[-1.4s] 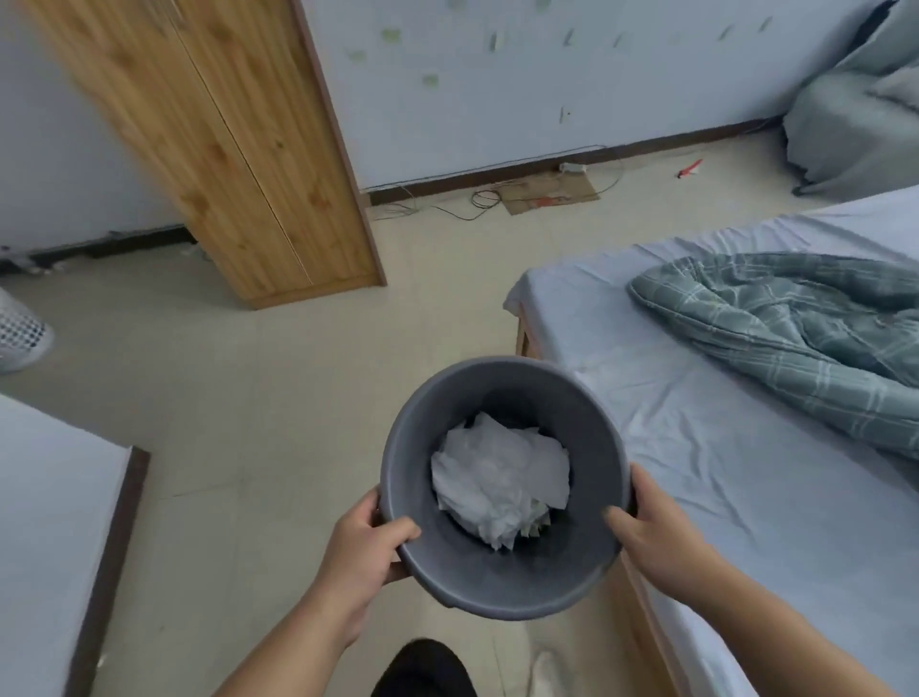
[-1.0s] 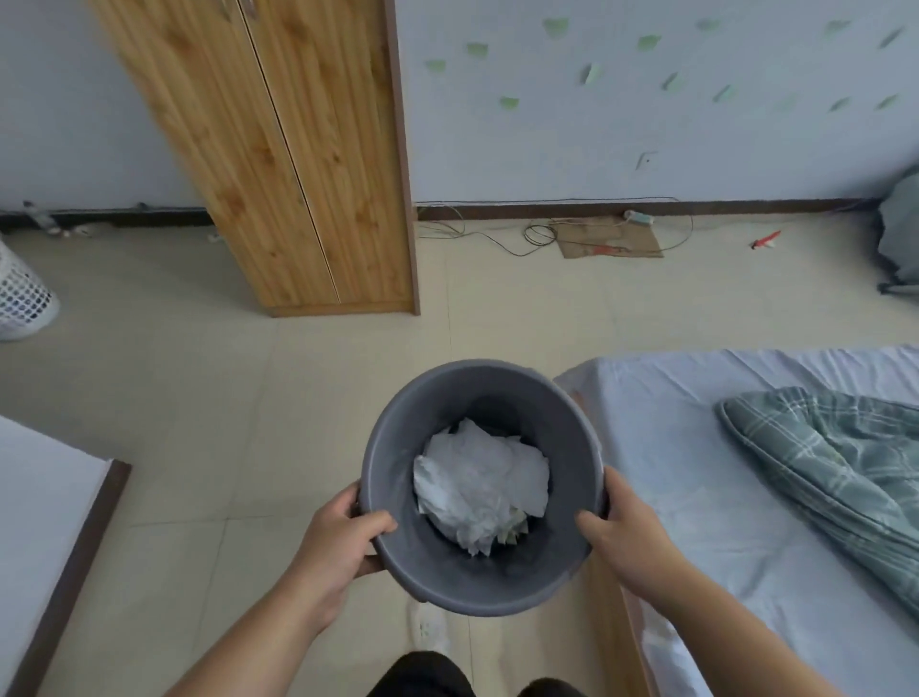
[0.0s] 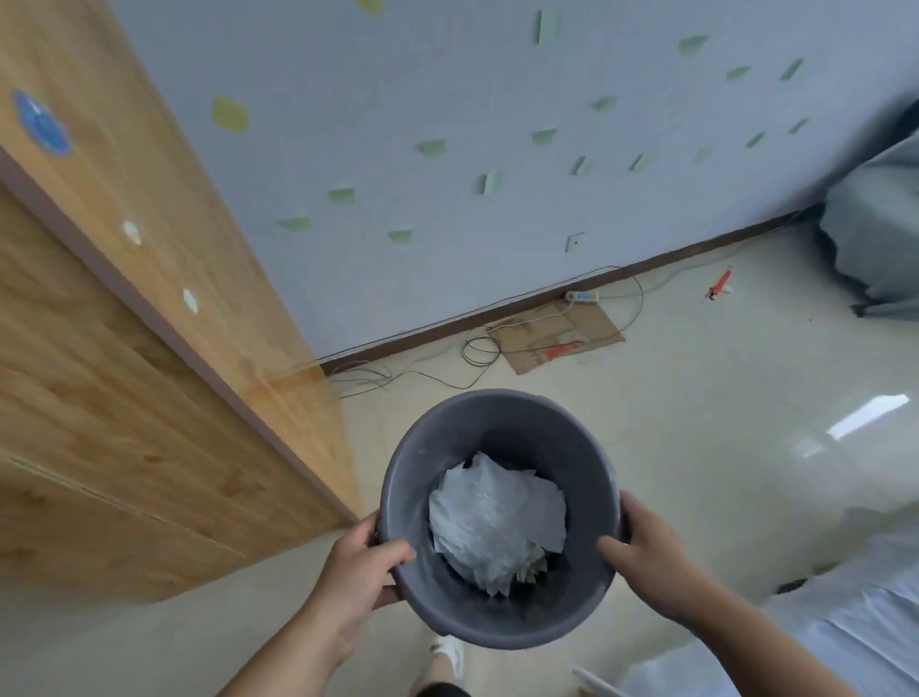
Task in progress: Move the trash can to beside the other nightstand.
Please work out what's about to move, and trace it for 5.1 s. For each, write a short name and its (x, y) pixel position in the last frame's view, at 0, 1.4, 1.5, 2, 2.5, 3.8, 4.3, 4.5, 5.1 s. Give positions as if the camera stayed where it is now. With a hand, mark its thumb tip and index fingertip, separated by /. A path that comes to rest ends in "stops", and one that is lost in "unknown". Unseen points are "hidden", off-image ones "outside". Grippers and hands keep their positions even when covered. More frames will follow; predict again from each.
gray plastic trash can: (500, 519) outside outside outside outside outside outside hidden hidden
left hand: (409, 559)/(417, 522) (847, 225)/(861, 224) (873, 210)/(891, 206) outside outside outside outside unknown
right hand: (604, 549)/(585, 515) outside outside outside outside outside outside unknown

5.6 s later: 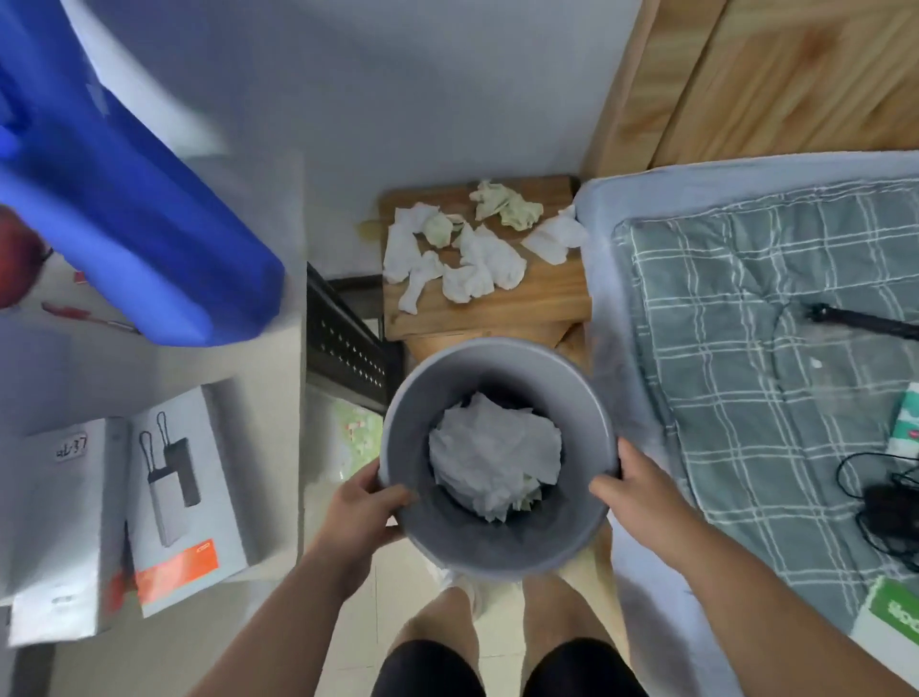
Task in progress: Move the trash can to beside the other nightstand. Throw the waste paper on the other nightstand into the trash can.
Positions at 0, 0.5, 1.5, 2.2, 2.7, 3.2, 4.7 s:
gray plastic trash can: (498, 458) (467, 413) stops
crumpled white tissue: (475, 250) (475, 250) (475, 250) (475, 250) (487, 266) (506, 232) hidden
left hand: (411, 504)/(420, 472) (420, 451)/(425, 432) (446, 413)/(455, 415) (464, 280)/(456, 273) (463, 300)/(465, 290) (445, 284)/(454, 269) (450, 366)/(450, 354)
right hand: (598, 485)/(581, 455) (518, 424)/(510, 405) (535, 400)/(533, 382) (512, 253)/(509, 251) (499, 270)/(501, 253) (521, 231)/(518, 228) (505, 345)/(499, 345)

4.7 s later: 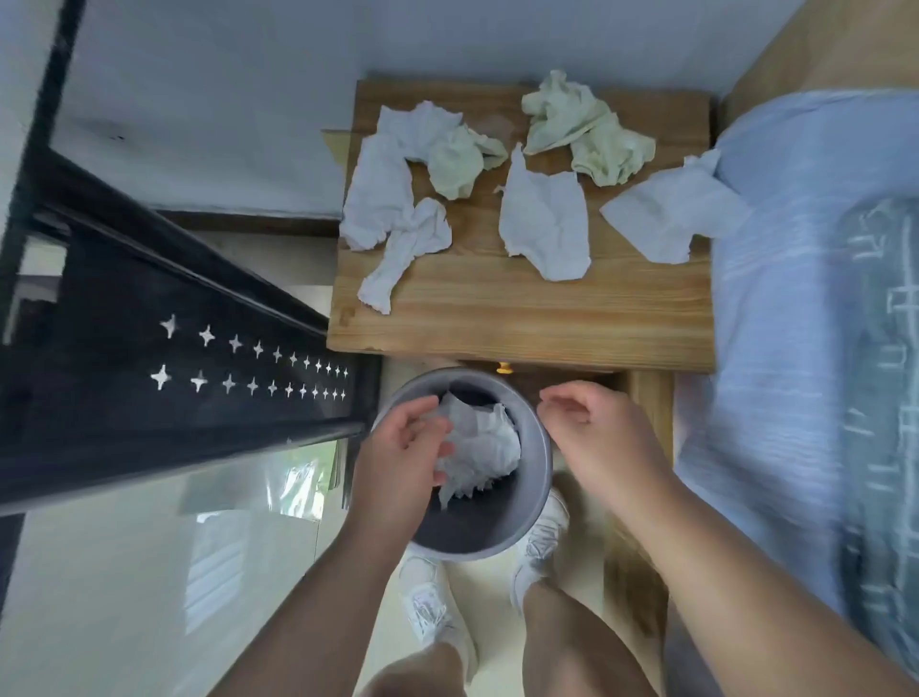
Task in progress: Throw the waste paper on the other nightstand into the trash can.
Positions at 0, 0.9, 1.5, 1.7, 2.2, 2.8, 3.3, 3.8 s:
wrinkled white tissue: (546, 218) (524, 242) (564, 257) (568, 290) (514, 437) (492, 447) stops
long twisted white tissue: (405, 250) (445, 252) (434, 251) (433, 274) (421, 470) hidden hidden hidden
oblong white tissue: (376, 193) (376, 193) (376, 193) (376, 193) (376, 193) (376, 193) (376, 193) (429, 231)
large flat white tissue: (675, 207) (675, 207) (675, 207) (675, 207) (675, 207) (675, 207) (675, 207) (638, 221)
left hand: (436, 420)/(439, 399) (434, 274)/(434, 241) (440, 255)/(414, 193) (448, 300)/(413, 218) (410, 449)/(418, 442) (446, 454)/(443, 435) (482, 271)/(472, 249) (457, 268)/(446, 215)
right hand: (544, 404)/(533, 398) (535, 246)/(526, 217) (590, 239)/(623, 261) (595, 279)/(637, 306) (517, 433)/(541, 459) (522, 444)/(523, 422) (638, 259)/(636, 244) (627, 244)/(649, 194)

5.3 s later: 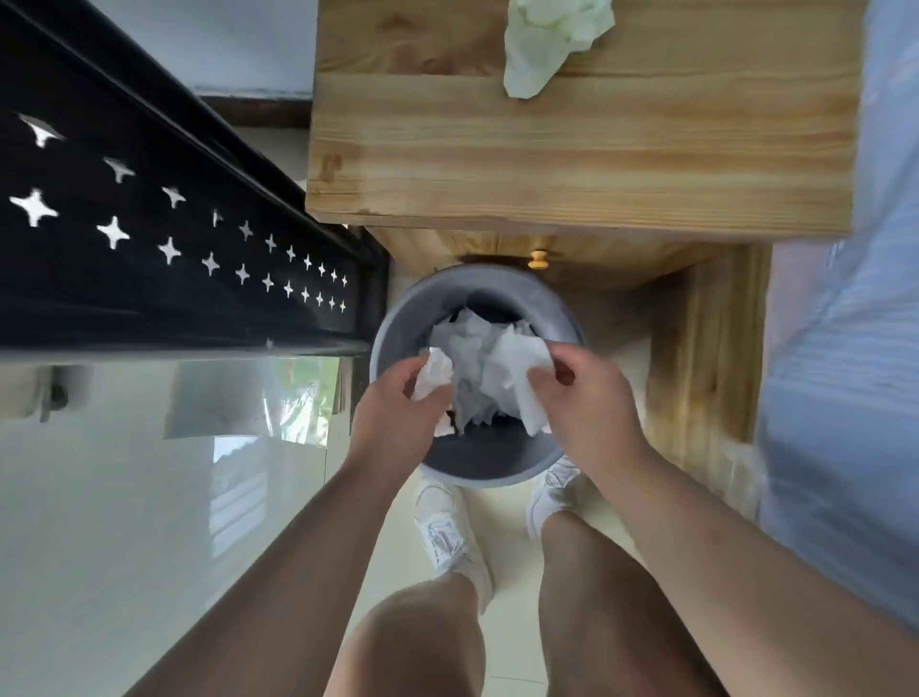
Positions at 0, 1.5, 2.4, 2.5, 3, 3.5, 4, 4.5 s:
small crumpled pale green tissue: (549, 39) (603, 32) (455, 286) (443, 318) (452, 362) hidden hidden hidden
crumpled pale green tissue ball: hidden outside (621, 283) (598, 313) (517, 377) stops
left hand: (449, 383)/(441, 356) (592, 30)/outside (461, 284)/(457, 239) (450, 314)/(445, 276) (449, 348)/(415, 331) (475, 250)/(488, 249) outside outside
right hand: (534, 369)/(527, 349) outside (628, 274)/(642, 226) (597, 313)/(611, 273) (510, 377)/(545, 325) (570, 257)/(585, 220) outside outside

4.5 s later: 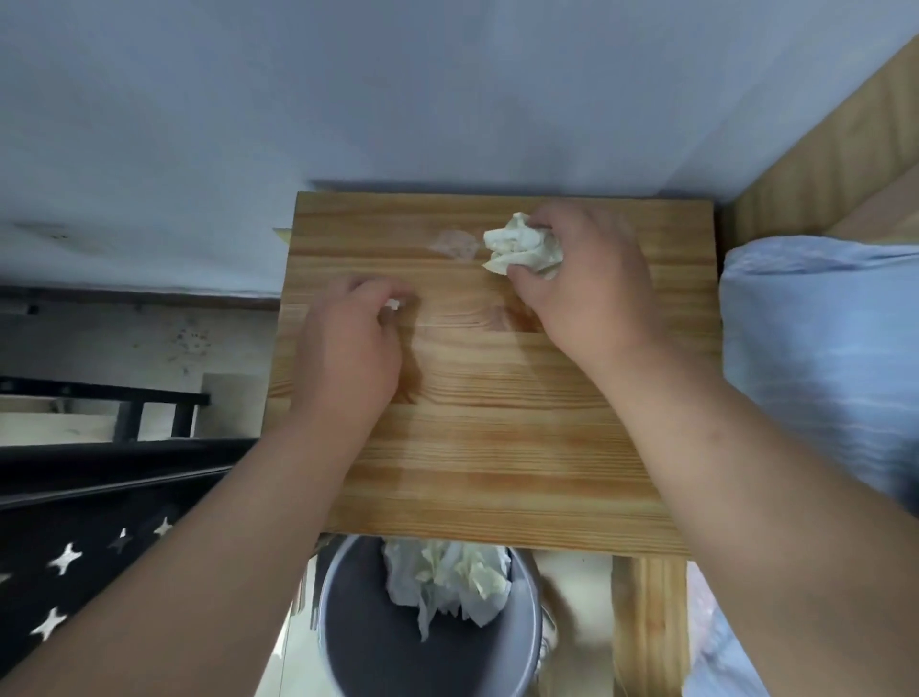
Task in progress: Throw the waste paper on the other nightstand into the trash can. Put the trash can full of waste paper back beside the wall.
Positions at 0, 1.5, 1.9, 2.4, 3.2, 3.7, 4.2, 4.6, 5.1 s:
gray plastic trash can: (429, 625) (429, 625) (434, 605) outside hidden hidden hidden hidden hidden
left hand: (381, 307)/(407, 287) (358, 630)/(361, 627) (354, 623)/(328, 572) outside unknown
right hand: (521, 269)/(531, 224) (496, 623)/(508, 604) (501, 618)/(521, 586) outside unknown

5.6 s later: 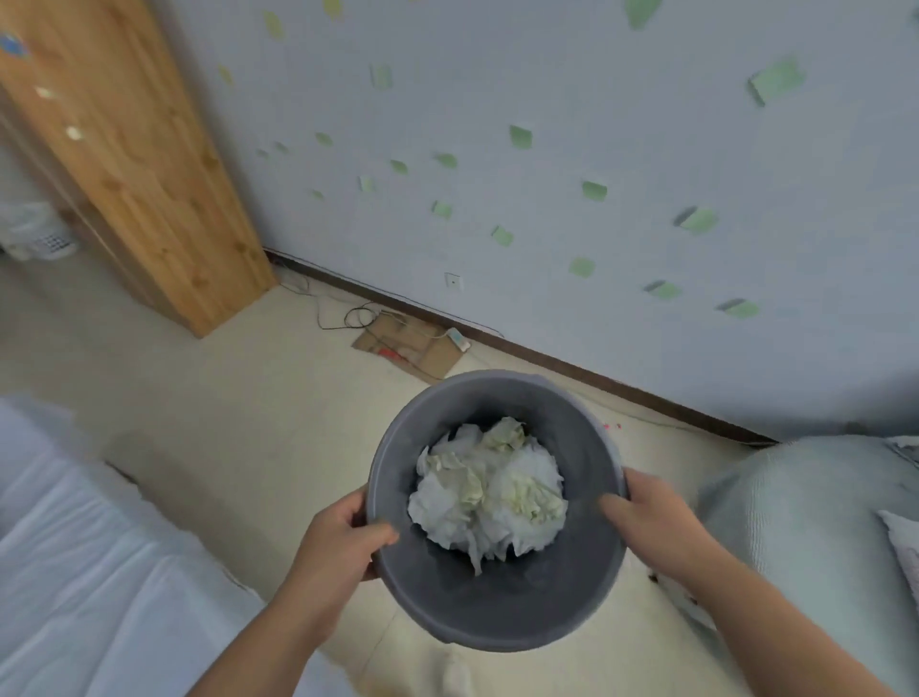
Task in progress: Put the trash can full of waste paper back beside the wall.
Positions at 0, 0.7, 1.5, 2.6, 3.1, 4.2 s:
gray plastic trash can: (497, 510) (274, 321) (84, 279) outside outside outside
left hand: (390, 542)/(407, 506) (209, 354)/(213, 330) (36, 307)/(38, 299) outside outside outside
right hand: (604, 506)/(602, 516) (340, 305)/(346, 312) (136, 257)/(135, 261) outside outside outside

